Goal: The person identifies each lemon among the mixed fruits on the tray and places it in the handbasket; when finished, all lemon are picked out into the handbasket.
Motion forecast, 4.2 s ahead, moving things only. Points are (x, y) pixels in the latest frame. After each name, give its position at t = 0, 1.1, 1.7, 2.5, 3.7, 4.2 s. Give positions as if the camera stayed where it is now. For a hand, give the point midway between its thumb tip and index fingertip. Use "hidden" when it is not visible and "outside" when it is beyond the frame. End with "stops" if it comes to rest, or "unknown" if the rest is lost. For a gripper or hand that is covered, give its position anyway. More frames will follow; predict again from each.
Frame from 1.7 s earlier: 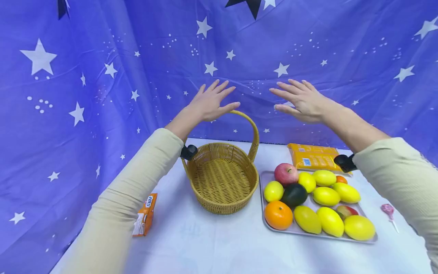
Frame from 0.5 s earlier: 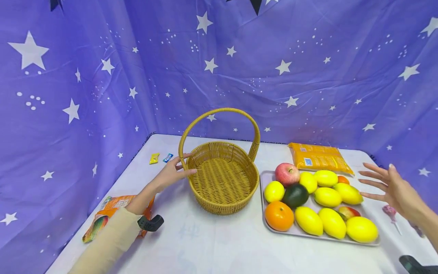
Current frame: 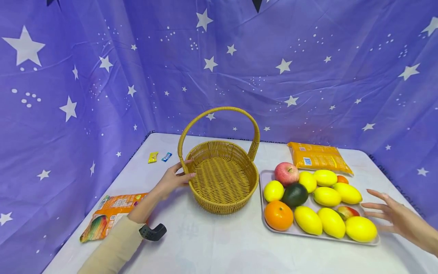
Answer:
yellow lemon: (361, 228) (358, 227) (318, 183) (224, 170) (206, 178) (206, 178)
right hand: (381, 198) (365, 224) (326, 182) (226, 168) (216, 172) (240, 167)

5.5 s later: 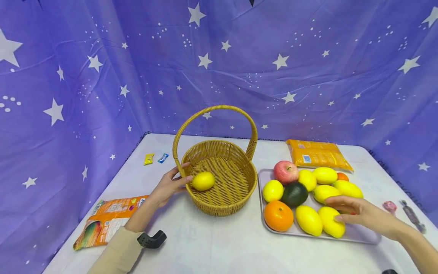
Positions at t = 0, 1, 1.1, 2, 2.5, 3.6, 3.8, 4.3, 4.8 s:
yellow lemon: (332, 221) (327, 194) (318, 188) (229, 179) (213, 182) (206, 186) stops
right hand: (337, 211) (331, 190) (322, 183) (229, 175) (211, 180) (211, 180) (219, 176) (267, 169) (306, 191)

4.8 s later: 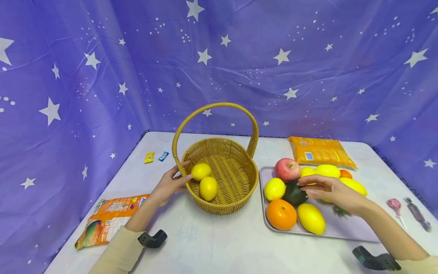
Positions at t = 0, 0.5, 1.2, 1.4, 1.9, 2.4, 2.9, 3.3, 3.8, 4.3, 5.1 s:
yellow lemon: (311, 218) (312, 221) (311, 196) (294, 182) (239, 178) (210, 194) (205, 196) stops
yellow lemon: (274, 189) (274, 189) (274, 189) (274, 189) (274, 189) (274, 189) (274, 189) (274, 189) (274, 189) (273, 194) (273, 176)
right hand: (308, 189) (313, 208) (316, 188) (300, 173) (242, 170) (216, 184) (208, 191) (227, 179) (268, 177) (274, 192) (275, 174)

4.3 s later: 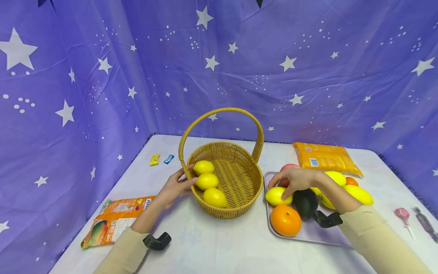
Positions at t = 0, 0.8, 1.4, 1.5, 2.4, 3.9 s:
yellow lemon: (279, 196) (279, 179) (235, 191) (230, 195) (224, 201) (226, 200)
right hand: (279, 197) (280, 178) (235, 189) (230, 194) (228, 195) (377, 184)

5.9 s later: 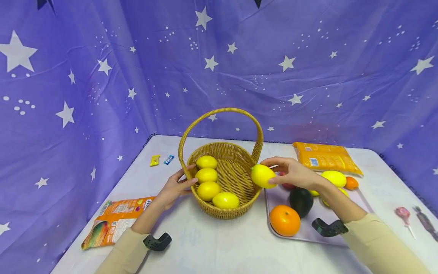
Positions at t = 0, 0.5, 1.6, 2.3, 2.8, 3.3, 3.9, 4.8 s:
yellow lemon: (264, 176) (235, 179) (232, 186) stops
yellow lemon: (335, 198) (335, 198) (335, 198) (335, 198) (335, 198) (335, 196) (293, 170) (230, 162)
right hand: (268, 174) (234, 176) (244, 169) (323, 175) (339, 191) (338, 191) (300, 167) (231, 160)

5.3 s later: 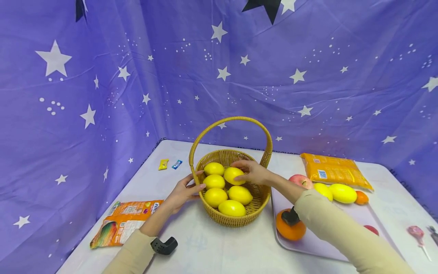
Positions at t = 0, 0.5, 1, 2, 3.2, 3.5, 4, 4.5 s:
yellow lemon: (343, 193) (343, 193) (343, 193) (346, 192) (341, 177) (320, 173) (268, 187) (254, 199)
right hand: (234, 174) (241, 172) (285, 159) (350, 185) (346, 176) (325, 171) (270, 185) (255, 195)

